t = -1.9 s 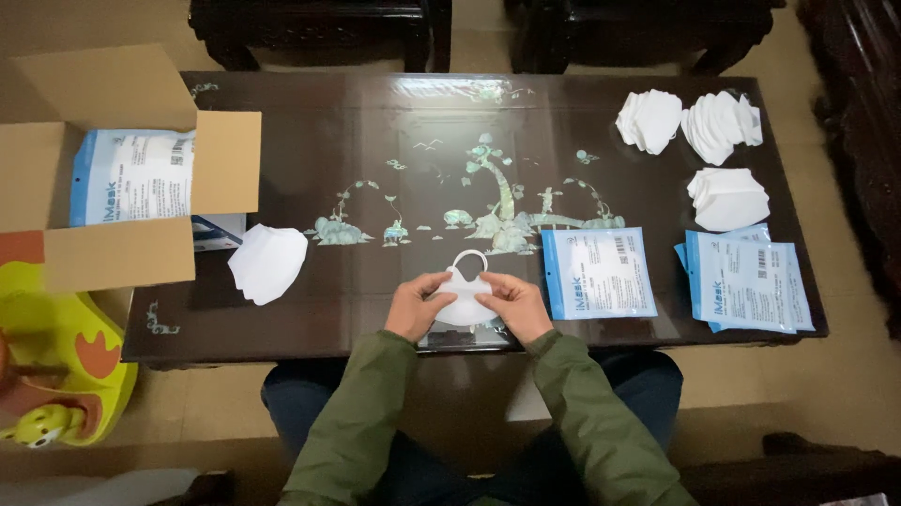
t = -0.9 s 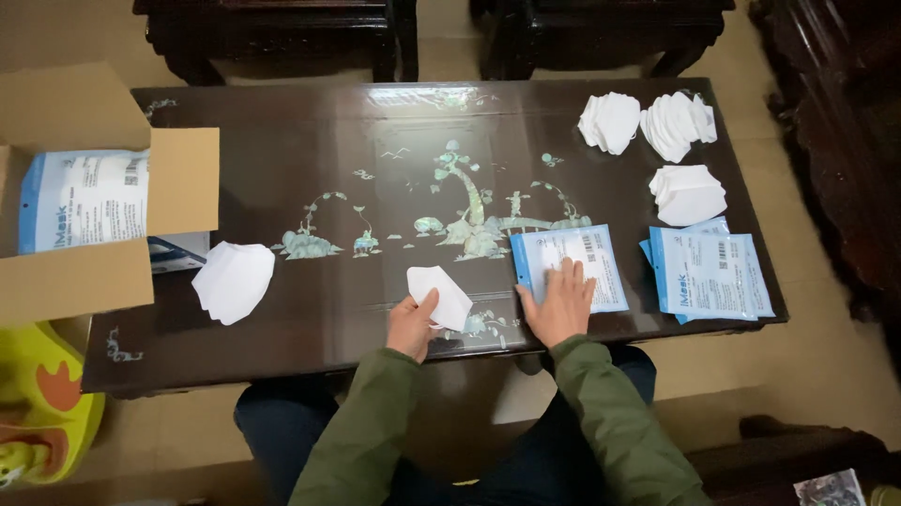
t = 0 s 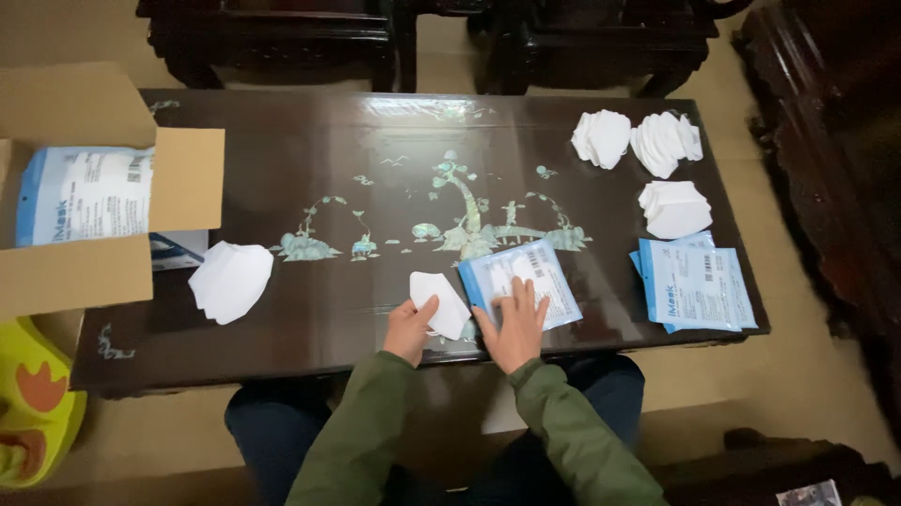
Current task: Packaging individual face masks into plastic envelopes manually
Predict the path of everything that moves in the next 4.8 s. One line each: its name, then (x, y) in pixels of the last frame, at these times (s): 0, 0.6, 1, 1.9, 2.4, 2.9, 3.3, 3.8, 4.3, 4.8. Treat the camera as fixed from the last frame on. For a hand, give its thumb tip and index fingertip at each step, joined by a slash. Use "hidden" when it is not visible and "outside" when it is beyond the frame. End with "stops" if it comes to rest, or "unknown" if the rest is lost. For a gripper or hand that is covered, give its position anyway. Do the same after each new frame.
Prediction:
blue and white plastic envelope: (520, 288) (516, 289) (511, 293) (481, 310) (471, 303) (482, 298) (580, 288) stops
white folded face mask: (439, 304) (468, 309) (473, 304) hidden hidden hidden hidden hidden hidden hidden
left hand: (439, 294)/(438, 303) (467, 302)/(468, 305) (479, 301)/(477, 302) (454, 301)/(448, 303) (457, 303)/(452, 305) (427, 295)/(415, 272) (418, 303)/(396, 279) (411, 303)/(390, 279) (283, 287)/(241, 259) (285, 306)/(254, 290)
right hand: (474, 310)/(495, 308) (498, 304)/(501, 305) (489, 308)/(495, 309) (515, 301)/(528, 291) (489, 296)/(506, 284) (472, 306)/(478, 281) (563, 293)/(570, 268) (451, 309)/(463, 282) stops

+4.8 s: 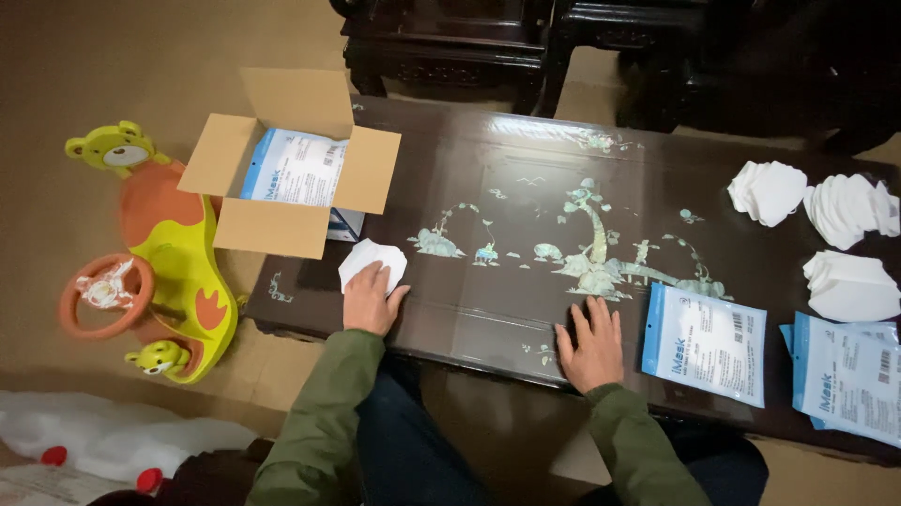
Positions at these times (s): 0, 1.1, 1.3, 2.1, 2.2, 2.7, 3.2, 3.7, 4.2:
blue and white plastic envelope: (704, 343) (704, 343) (704, 343) (704, 343) (704, 343) (701, 338) (642, 321) (631, 325) (616, 316)
white folded face mask: (373, 268) (445, 248) (545, 288) (556, 323) (555, 324) (542, 321) (580, 330) (594, 333) hidden
left hand: (409, 288)/(388, 269) (443, 252)/(439, 248) (531, 292)/(514, 276) (553, 329)/(550, 319) (554, 329)/(547, 322) (542, 312)/(540, 321) (578, 320)/(578, 325) (596, 332)/(595, 335) (629, 304)/(608, 323)
right hand: (557, 328)/(574, 308) (559, 324)/(576, 306) (582, 312)/(588, 303) (564, 335)/(566, 321) (566, 336)/(566, 330) (658, 327)/(688, 319) (616, 340)/(621, 344) (609, 340)/(617, 342) (592, 346)/(595, 354)

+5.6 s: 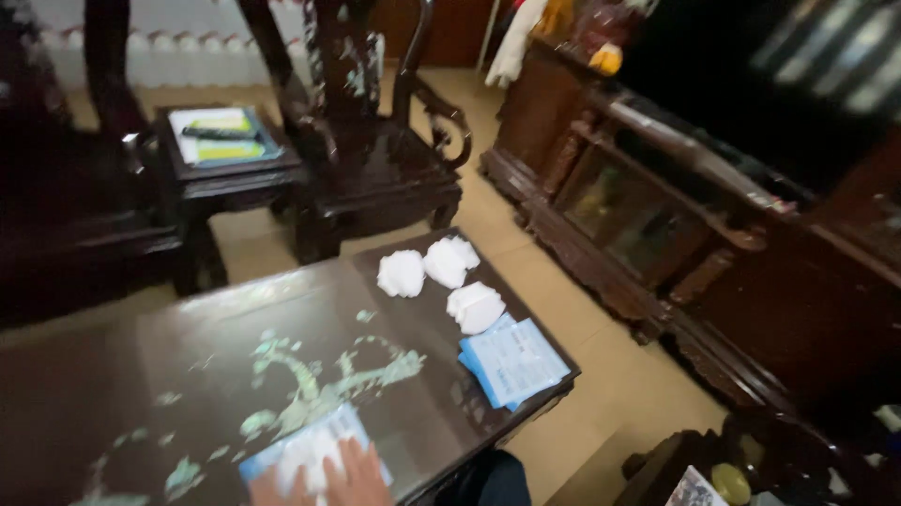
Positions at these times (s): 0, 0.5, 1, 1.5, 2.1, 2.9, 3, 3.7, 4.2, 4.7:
blue and white plastic envelope: (313, 461) (406, 396) (417, 386) stops
white folded face mask: outside outside outside outside outside (277, 467) (284, 470) (286, 494) (282, 504) (275, 496)
left hand: (314, 466)/(300, 448) outside/(232, 482) (258, 500)/(234, 484) outside outside (281, 479)/(265, 477) (291, 482)/(273, 481) (292, 489)/(280, 466) (278, 486)/(270, 476) (283, 477)/(285, 487)
right hand: (331, 476)/(340, 446) (415, 410)/(410, 386) (337, 466)/(331, 434) (322, 472)/(322, 443) (320, 475)/(320, 446) (328, 434)/(330, 426) (316, 444)/(323, 431) (307, 488)/(303, 442) (305, 478)/(305, 478) (356, 416)/(369, 403)

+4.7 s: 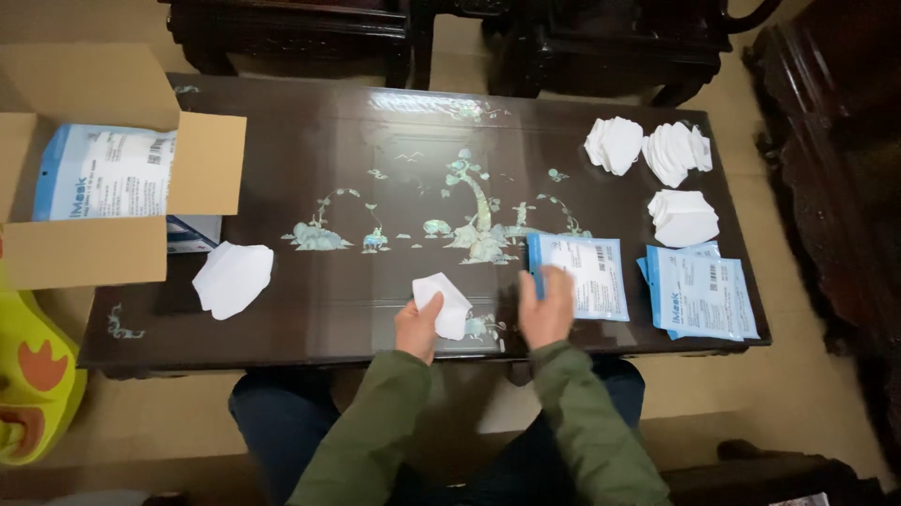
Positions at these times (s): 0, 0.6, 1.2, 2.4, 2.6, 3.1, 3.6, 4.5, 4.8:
blue and white plastic envelope: (577, 277) (523, 283) (509, 294) (478, 309) (473, 303) (496, 291) (583, 282) stops
white folded face mask: (442, 305) (470, 305) (481, 306) hidden hidden hidden hidden hidden hidden
white folded face mask: (234, 278) (234, 278) (234, 278) (234, 278) (234, 278) (234, 278) (234, 278) (235, 271) (316, 230)
left hand: (444, 291)/(442, 300) (468, 293)/(468, 294) (482, 296)/(478, 304) (467, 302)/(462, 302) (458, 302)/(448, 298) (424, 291)/(405, 267) (421, 294)/(399, 272) (252, 280)/(241, 261) (311, 240)/(310, 238)
right hand: (520, 276)/(535, 271) (499, 307)/(501, 305) (492, 305)/(498, 305) (497, 306)/(510, 287) (493, 301)/(526, 275) (488, 309)/(487, 283) (554, 290)/(561, 264) (471, 299)/(482, 278) (471, 295)/(481, 274)

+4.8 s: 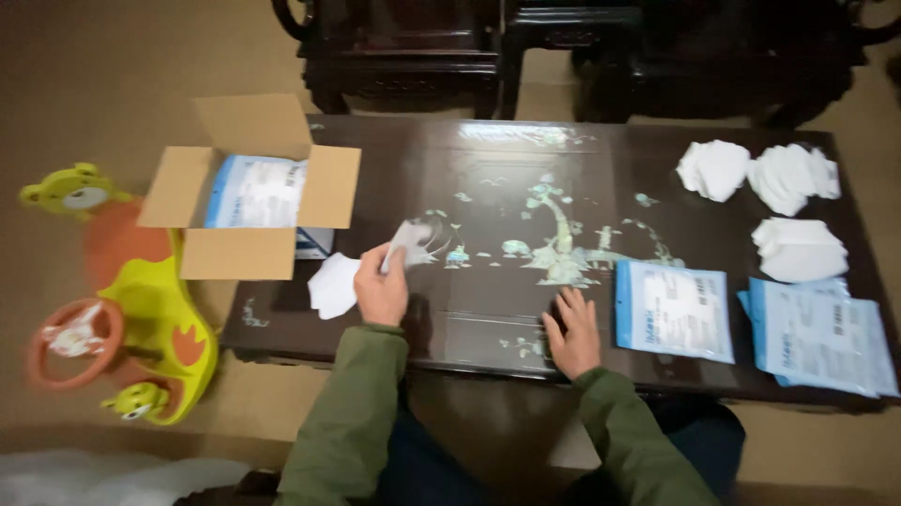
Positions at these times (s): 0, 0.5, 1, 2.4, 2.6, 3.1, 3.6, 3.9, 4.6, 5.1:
blue and white plastic envelope: (673, 311) (673, 311) (673, 311) (601, 307) (594, 309) (589, 312) (553, 319) (552, 330) (556, 323) (668, 321)
white folded face mask: (405, 245) (525, 316) (522, 326) (545, 330) (543, 333) (553, 325) hidden hidden hidden hidden
left hand: (401, 253)/(400, 251) (512, 312)/(492, 295) (516, 327)/(509, 306) (542, 317)/(542, 318) (541, 320)/(541, 322) (559, 314)/(557, 317) (540, 312)/(541, 312) (535, 323)/(527, 329) (526, 318)/(511, 297) (483, 310)/(466, 288)
right hand: (544, 315)/(556, 295) (541, 312)/(553, 307) (531, 323)/(538, 304) (579, 330)/(583, 331) (577, 330)/(583, 328) (570, 334)/(576, 338) (587, 325)/(613, 313) (575, 330)/(581, 315) (543, 328)/(557, 305) (653, 320)/(663, 301)

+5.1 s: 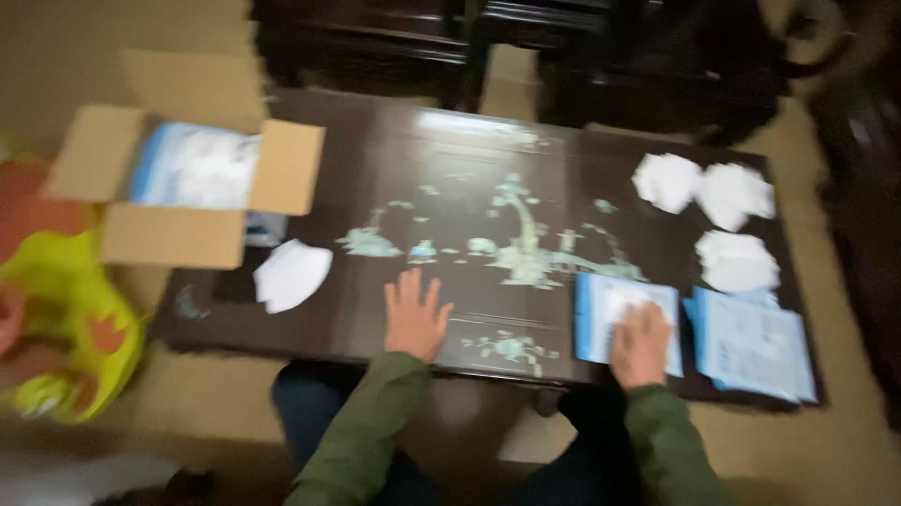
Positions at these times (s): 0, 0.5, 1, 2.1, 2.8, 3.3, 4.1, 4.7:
blue and white plastic envelope: (628, 323) (633, 324) (633, 324) (633, 324) (633, 324) (631, 323) (573, 317) (555, 322)
white folded face mask: (293, 275) (293, 275) (297, 274) (491, 329) (486, 327) (478, 327) (528, 336) (532, 316)
left hand: (453, 306)/(436, 283) (355, 280)/(324, 256) (307, 284)/(304, 271) (484, 324)/(480, 305) (488, 318)/(485, 316) (482, 312)/(476, 313) (527, 325)/(526, 324) (532, 311)/(530, 323)
right hand: (614, 322)/(624, 304) (507, 322)/(524, 297) (509, 321)/(524, 300) (500, 337)/(505, 320) (500, 328)/(500, 327) (583, 321)/(617, 312) (563, 327)/(568, 326) (531, 340)/(536, 345)

